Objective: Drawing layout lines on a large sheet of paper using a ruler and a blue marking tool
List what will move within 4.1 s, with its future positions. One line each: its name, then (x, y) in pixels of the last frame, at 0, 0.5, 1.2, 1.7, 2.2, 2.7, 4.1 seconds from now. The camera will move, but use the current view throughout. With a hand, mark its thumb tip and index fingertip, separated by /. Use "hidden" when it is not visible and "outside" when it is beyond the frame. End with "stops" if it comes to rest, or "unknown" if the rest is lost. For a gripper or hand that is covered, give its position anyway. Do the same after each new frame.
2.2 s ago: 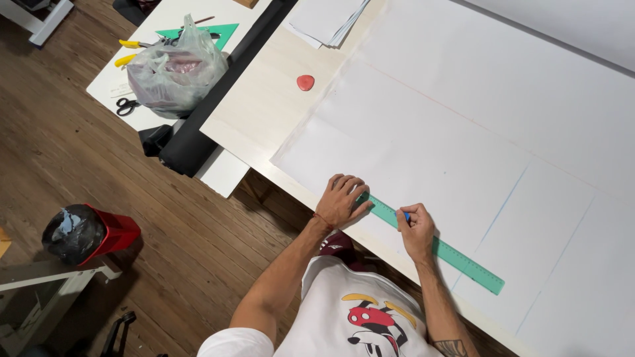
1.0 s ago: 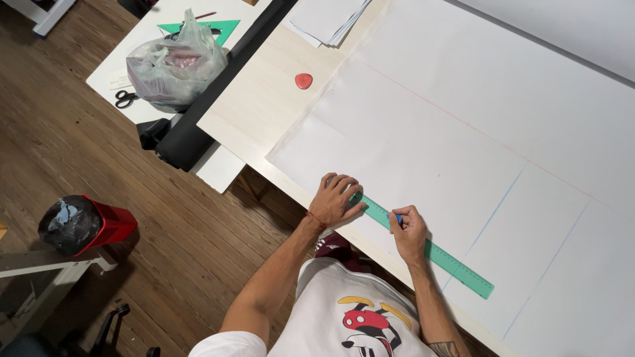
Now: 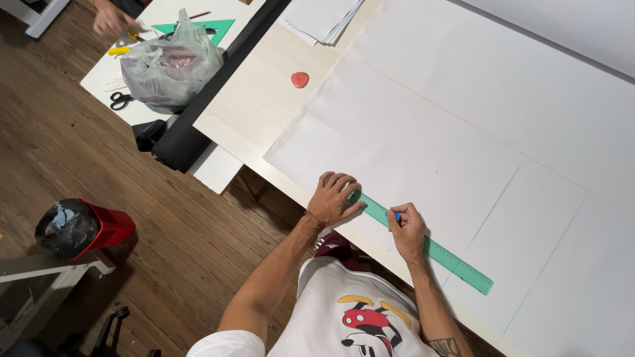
blue marking chalk: (398, 216) (397, 216) (397, 217) (397, 218) (396, 216) (397, 217) (410, 219)
right hand: (389, 211)/(390, 210) (389, 211)/(390, 210) (388, 212)/(390, 211) (388, 212)/(390, 210) (389, 211)/(390, 210) (388, 211)/(390, 210) (409, 220)/(407, 214)

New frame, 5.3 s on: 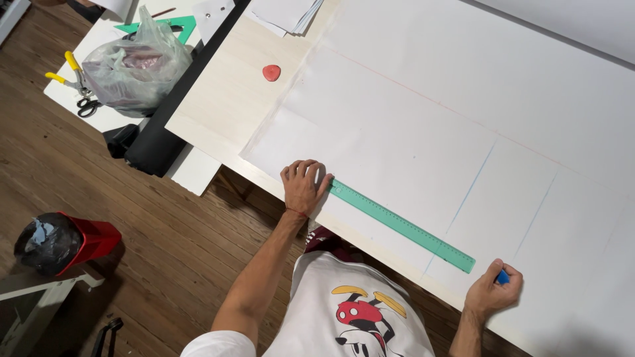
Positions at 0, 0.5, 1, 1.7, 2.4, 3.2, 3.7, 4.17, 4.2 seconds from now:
green plastic ruler: (401, 225) (401, 225) (401, 225) (401, 225) (400, 221) (362, 146) (358, 129) stops
blue marking chalk: (503, 278) (501, 276) (501, 275) (502, 291) (477, 288) (440, 204) (428, 189) stops
left hand: (331, 173)/(320, 167) (330, 173)/(319, 168) (332, 174)/(319, 169) (333, 187)/(324, 173) (336, 197)/(331, 182) (310, 135)/(302, 115) (309, 119)/(304, 104) stops
right hand: (501, 261)/(499, 267) (500, 260)/(498, 266) (500, 258)/(498, 265) (496, 274)/(499, 269) (467, 271)/(476, 266) (433, 193)/(434, 187) (423, 175)/(428, 171) stops

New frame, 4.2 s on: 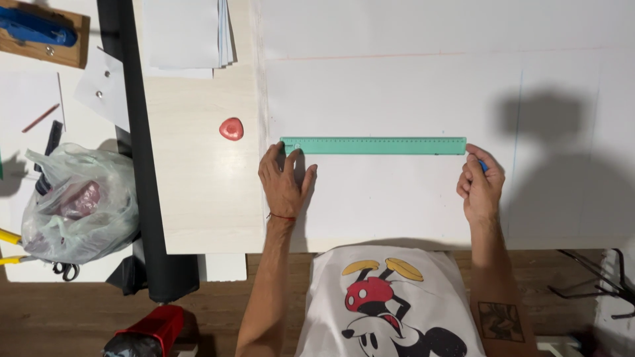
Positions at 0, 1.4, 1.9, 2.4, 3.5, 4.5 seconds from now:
green plastic ruler: (373, 146) (388, 148) (389, 146) (390, 142) (386, 138) (366, 141)
blue marking chalk: (483, 167) hidden (497, 165) (494, 163) (384, 120) (309, 123)
left hand: (315, 164)/(297, 152) (319, 172)/(307, 160) (335, 175)/(325, 155) (339, 179)/(328, 153) (341, 173)/(329, 149) (331, 171)/(323, 149)
right hand: (471, 157)/(468, 146) (488, 154)/(482, 148) (487, 153)/(482, 146) (483, 151)/(482, 140) (383, 119)/(384, 113) (307, 129)/(304, 121)

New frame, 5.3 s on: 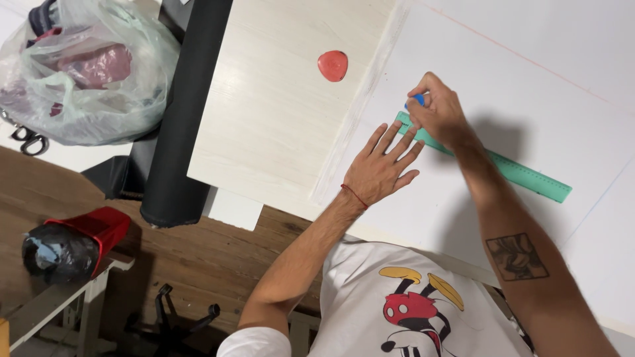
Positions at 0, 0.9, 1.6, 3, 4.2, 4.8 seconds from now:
green plastic ruler: (481, 158) (485, 164) (492, 175) (458, 232) (443, 226) (437, 226)
blue marking chalk: (417, 101) (547, 152) (578, 221) (539, 269) (381, 171) (385, 167)
left hand: (422, 171)/(421, 143) (419, 177)/(423, 143) (409, 169)/(401, 138) (391, 226)/(389, 209) (381, 221)/(383, 204) (380, 221)/(381, 204)
right hand: (412, 104)/(410, 98) (548, 147)/(544, 154) (580, 219)/(576, 227) (540, 270)/(539, 269) (378, 173)/(379, 167) (383, 167)/(383, 163)

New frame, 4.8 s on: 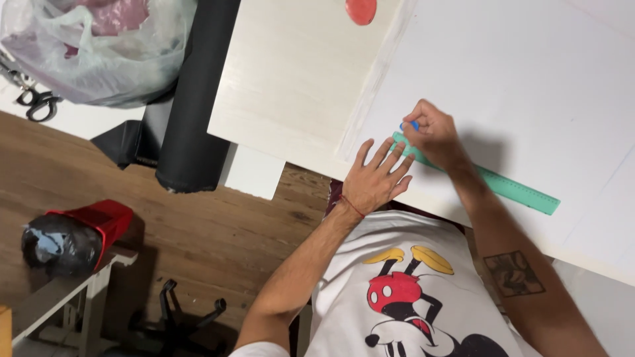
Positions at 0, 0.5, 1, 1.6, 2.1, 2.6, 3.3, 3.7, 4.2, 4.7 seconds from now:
green plastic ruler: (473, 174) (475, 177) (482, 180) (479, 181) (532, 156) (570, 138) (573, 133) (565, 136) (576, 138) (566, 140)
blue marking chalk: (410, 126) (415, 126) (427, 109) (546, 218) (538, 254) (535, 258) hidden hidden (538, 247) hidden
left hand: (411, 174)/(412, 158) (413, 176)/(413, 160) (415, 178)/(416, 159) (416, 178)/(409, 158) (532, 84)/(549, 51) (612, 88)/(624, 52) (589, 145)/(616, 72) (585, 144)/(620, 73) (583, 142)/(611, 72) (572, 140)/(604, 73)
right hand: (408, 126)/(408, 122) (403, 127)/(404, 123) (433, 101)/(433, 98) (554, 216)/(547, 219) (547, 254)/(531, 238) (544, 257)/(527, 259) (505, 250)/(507, 249) (496, 243)/(507, 249) (548, 247)/(526, 242) (513, 257)/(508, 250)

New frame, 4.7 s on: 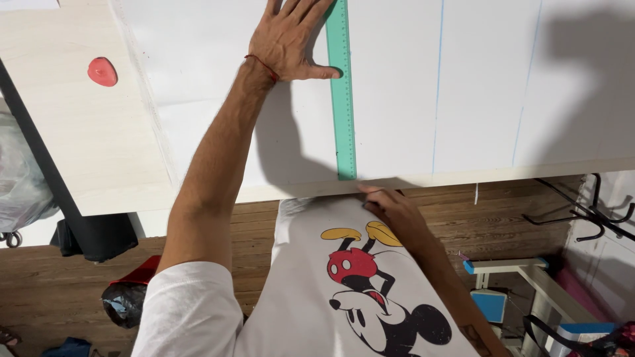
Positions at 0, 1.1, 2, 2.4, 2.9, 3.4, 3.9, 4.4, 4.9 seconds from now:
green plastic ruler: (341, 78) (343, 77) (341, 70) (338, 71) (337, 69) (336, 68) stops
blue marking chalk: hidden hidden hidden hidden hidden (400, 138) outside outside outside
right hand: (366, 208)/(365, 202) (366, 212)/(367, 205) (359, 208)/(363, 207) (361, 197)/(366, 204) (360, 197)/(365, 203) (402, 141)/(393, 134) outside outside outside

